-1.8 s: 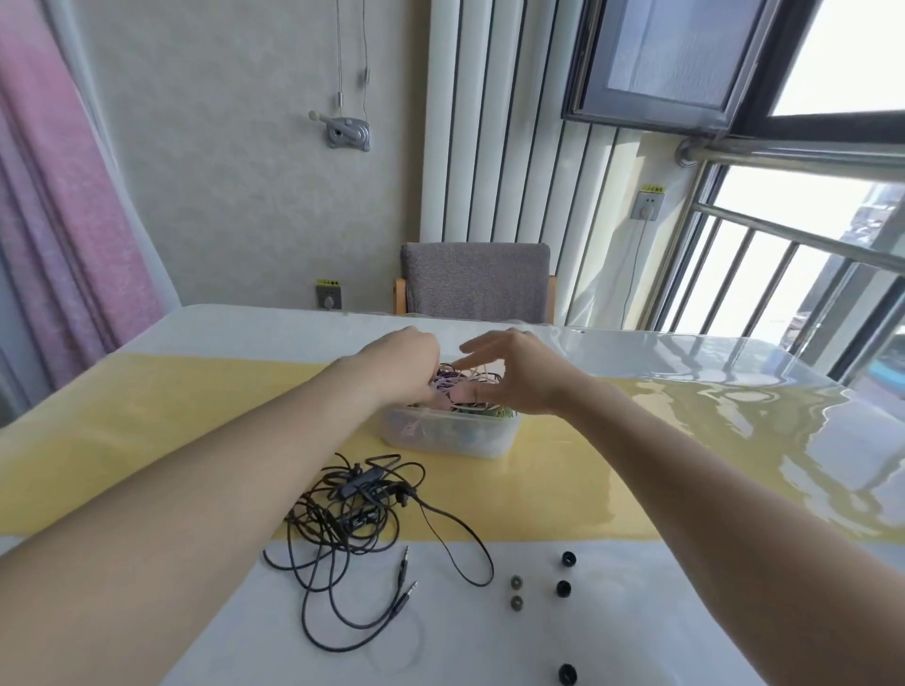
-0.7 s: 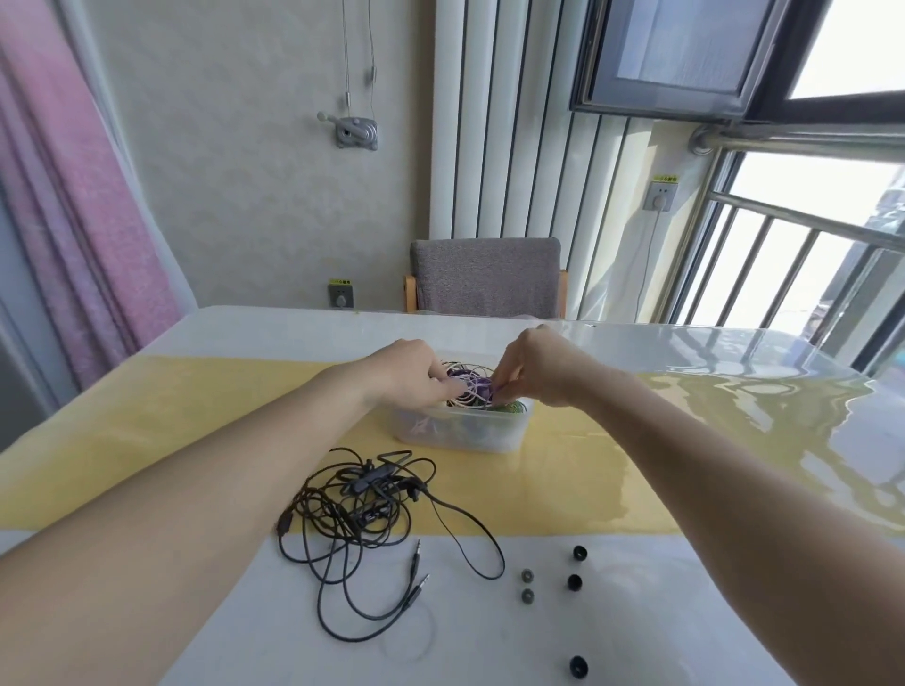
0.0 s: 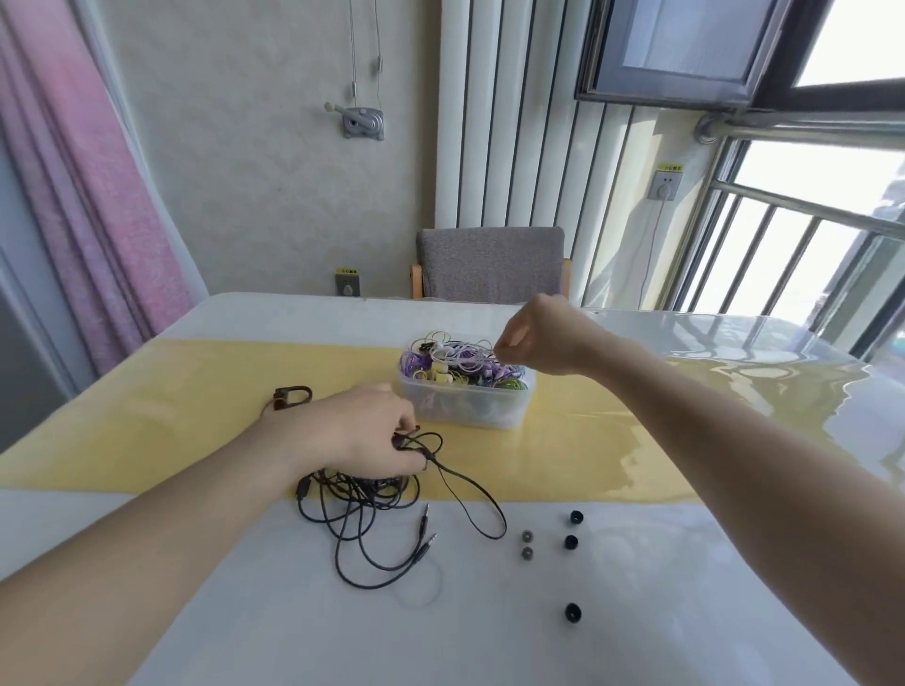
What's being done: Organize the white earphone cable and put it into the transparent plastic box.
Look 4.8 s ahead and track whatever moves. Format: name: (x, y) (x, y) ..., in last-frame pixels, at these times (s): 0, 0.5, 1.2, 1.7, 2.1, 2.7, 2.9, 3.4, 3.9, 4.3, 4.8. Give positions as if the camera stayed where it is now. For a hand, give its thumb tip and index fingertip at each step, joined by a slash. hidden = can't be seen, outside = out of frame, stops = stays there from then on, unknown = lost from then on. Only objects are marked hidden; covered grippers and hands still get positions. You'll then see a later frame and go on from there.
black ear-hook earphones: (420, 450) (405, 424) (475, 398) (512, 402) (476, 453) (435, 473) (428, 475) (430, 459) (507, 404) (504, 424) (456, 462)
black wired earphones with two plugs: (362, 492) (363, 482) (381, 472) (361, 444) (349, 439) (355, 428) (354, 423) (345, 411) (350, 416) (304, 460) (304, 460)
left hand: (427, 455)/(419, 428) (396, 416)/(391, 416) (395, 483)/(399, 427) (340, 409)/(343, 404) (324, 383)/(329, 395) (337, 379)/(343, 394) (329, 377)/(337, 390) (321, 379)/(328, 390) (311, 388)/(310, 386) (363, 421)/(337, 335) (421, 419)/(444, 440)
right hand: (502, 353)/(498, 352) (442, 413)/(431, 396) (480, 387)/(490, 410) (546, 383)/(531, 377) (469, 426)/(467, 445) (449, 416)/(439, 445) (453, 434)/(443, 443) (435, 433)/(440, 427) (527, 371)/(525, 367) (507, 377)/(503, 362) (486, 389)/(466, 386)

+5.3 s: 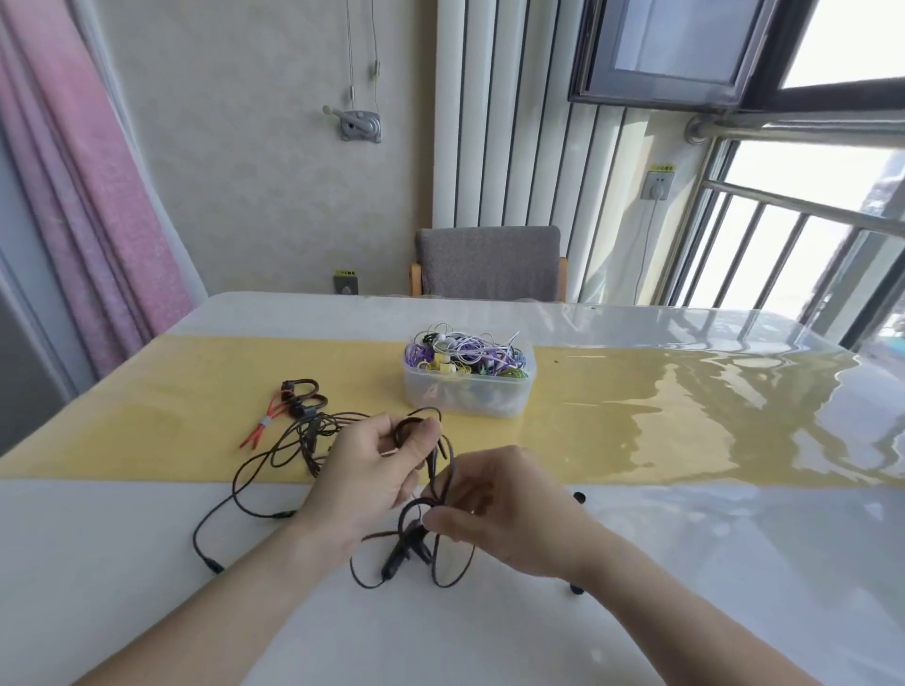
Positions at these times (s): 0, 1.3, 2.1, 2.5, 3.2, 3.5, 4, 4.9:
black ear-hook earphones: (421, 509) (452, 532) (460, 537) (461, 528) (455, 530) (455, 530) (454, 526) (448, 530)
black silicone ear tip: (575, 588) (575, 588) (536, 533) (481, 472) (463, 473) (465, 467) stops
left hand: (439, 421)/(427, 443) (473, 481)/(476, 463) (484, 483)/(479, 436) (467, 491)/(468, 454) (455, 477)/(468, 453) (456, 475)/(462, 453) (454, 471)/(454, 451) (448, 469)/(443, 449)
right hand: (430, 515)/(442, 513) (462, 493)/(482, 486) (547, 541)/(541, 544) (492, 468)/(482, 471) (472, 471)/(468, 473) (478, 463)/(472, 472) (476, 467)/(466, 469) (473, 468)/(464, 469)

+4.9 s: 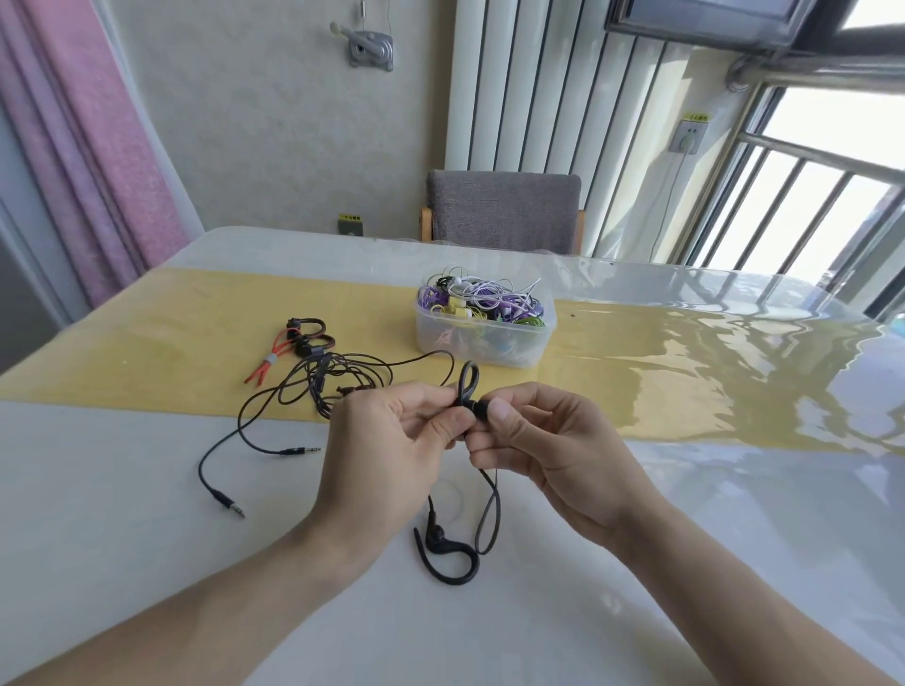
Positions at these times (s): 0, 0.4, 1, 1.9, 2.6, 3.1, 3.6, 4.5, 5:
black ear-hook earphones: (464, 474) (466, 478) (470, 478) (438, 470) (478, 441) (458, 435) (462, 449) (472, 464) (470, 470)
black silicone ear tip: (482, 409) (478, 416) (480, 415) (451, 393) hidden hidden hidden hidden hidden
black silicone ear tip: hidden hidden hidden (593, 472) (593, 472) (593, 472) (556, 440) (512, 435) (500, 452)
left hand: (465, 413)/(461, 392) (464, 420)/(475, 408) (465, 420)/(475, 412) (441, 387)/(447, 373) (485, 398)/(487, 352) (491, 426)/(474, 387) (483, 426)/(482, 408) (494, 455)/(488, 430) (489, 463)/(481, 443)
right hand: (494, 412)/(483, 413) (491, 418)/(481, 424) (488, 414)/(476, 404) (430, 550)/(432, 508) (497, 416)/(501, 437) (573, 417)/(570, 416) (561, 435)/(554, 443) (523, 433)/(514, 440) (509, 447)/(500, 457)

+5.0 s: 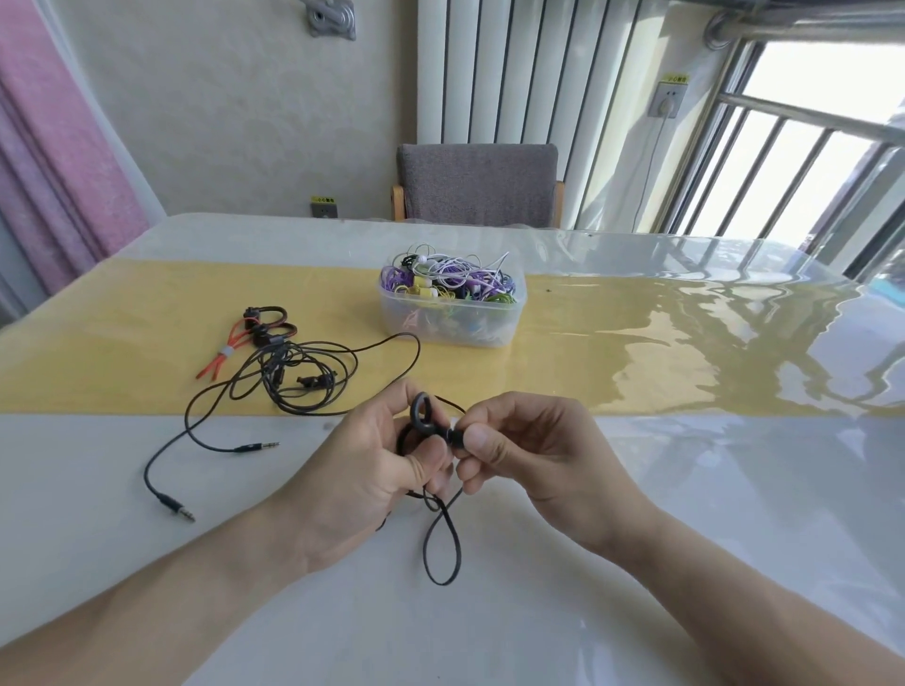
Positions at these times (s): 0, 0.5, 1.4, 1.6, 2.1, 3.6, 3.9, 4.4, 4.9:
black ear-hook earphones: (430, 458) (436, 465) (474, 355) (468, 299) (474, 315) (446, 290) (445, 279) (443, 273) (446, 258)
black silicone ear tip: (457, 438) (448, 452) (518, 305) (516, 242) (508, 273) (481, 240) (479, 229) hidden hidden
left hand: (449, 449)/(442, 429) (439, 460)/(440, 446) (499, 314)/(504, 303) (497, 261)/(499, 243) (495, 301)/(504, 284) (469, 264)/(470, 242) (467, 244)/(467, 229) (428, 220)/(438, 227) (436, 206)/(458, 206)
right hand: (469, 432)/(462, 442) (454, 454)/(458, 465) (535, 307)/(516, 314) (532, 246)/(516, 252) (516, 274)/(501, 262) (480, 255)/(476, 258) (488, 237)/(474, 240) (443, 315)/(462, 271) (470, 268)/(445, 269)

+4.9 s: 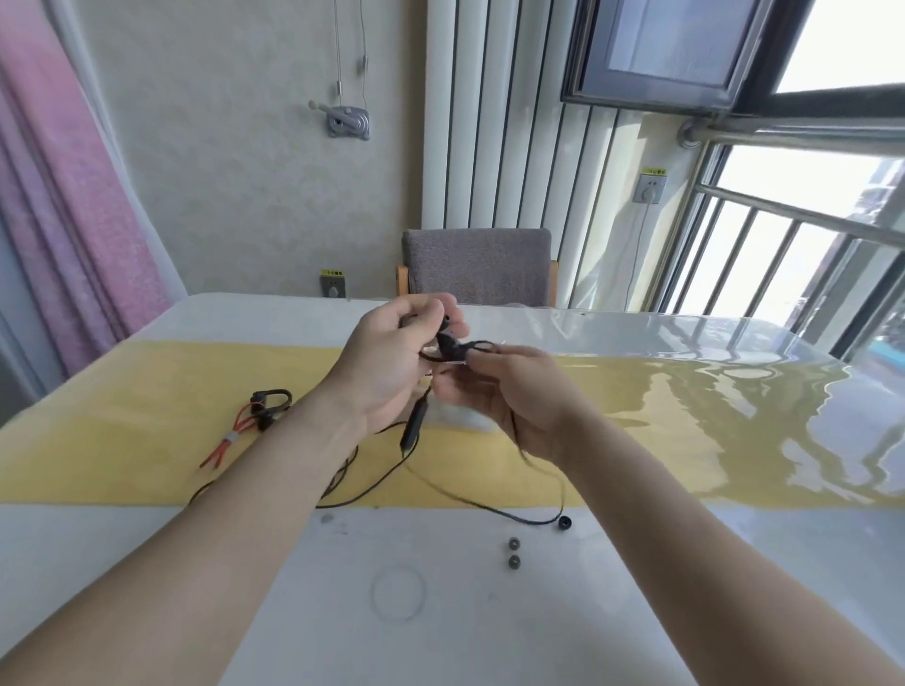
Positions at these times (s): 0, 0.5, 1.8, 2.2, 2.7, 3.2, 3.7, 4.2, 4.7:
black ear-hook earphones: (444, 368) (447, 244) (446, 360) (444, 359) (456, 367) stops
black wired earphones with two plugs: (344, 468) (344, 468) (344, 468) (344, 468) (252, 520) (216, 546) (393, 549) (375, 482) (377, 468)
left hand: (436, 309)/(456, 309) (447, 222)/(466, 191) (421, 344)/(421, 347) (421, 374)/(427, 352) (328, 490)/(324, 439) (313, 433)/(299, 438) (398, 348)/(399, 364) (387, 361)/(402, 394) (394, 385)/(405, 388)
right hand: (467, 363)/(444, 364) (462, 215)/(453, 214) (460, 359)/(452, 360) (461, 374)/(450, 379) (466, 338)/(469, 329) (455, 364)/(444, 357) (457, 475)/(459, 397) (413, 397)/(403, 400) (453, 479)/(441, 438)

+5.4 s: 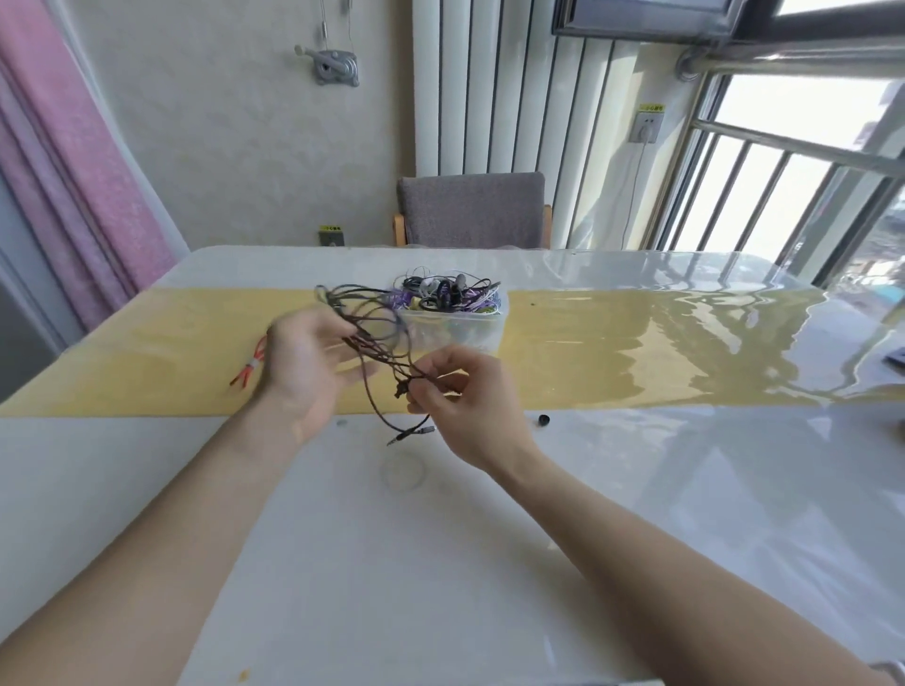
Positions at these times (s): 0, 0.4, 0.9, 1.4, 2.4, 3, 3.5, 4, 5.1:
black wired earphones with two plugs: (376, 347) (335, 384) (350, 423) (333, 439) (387, 428) (390, 427) (395, 436) (399, 424) (406, 443)
left hand: (353, 325)/(362, 319) (310, 344)/(294, 347) (380, 404)/(384, 412) (354, 376)/(357, 365) (410, 383)/(421, 373) (432, 443)/(433, 387) (413, 437)/(420, 428) (409, 414)/(421, 383) (448, 405)/(461, 394)
right hand: (422, 383)/(416, 380) (404, 419)/(374, 410) (424, 380)/(421, 351) (363, 443)/(363, 417) (427, 372)/(426, 383) (432, 388)/(437, 395) (442, 416)/(439, 422) (441, 392)/(438, 397) (504, 420)/(487, 417)

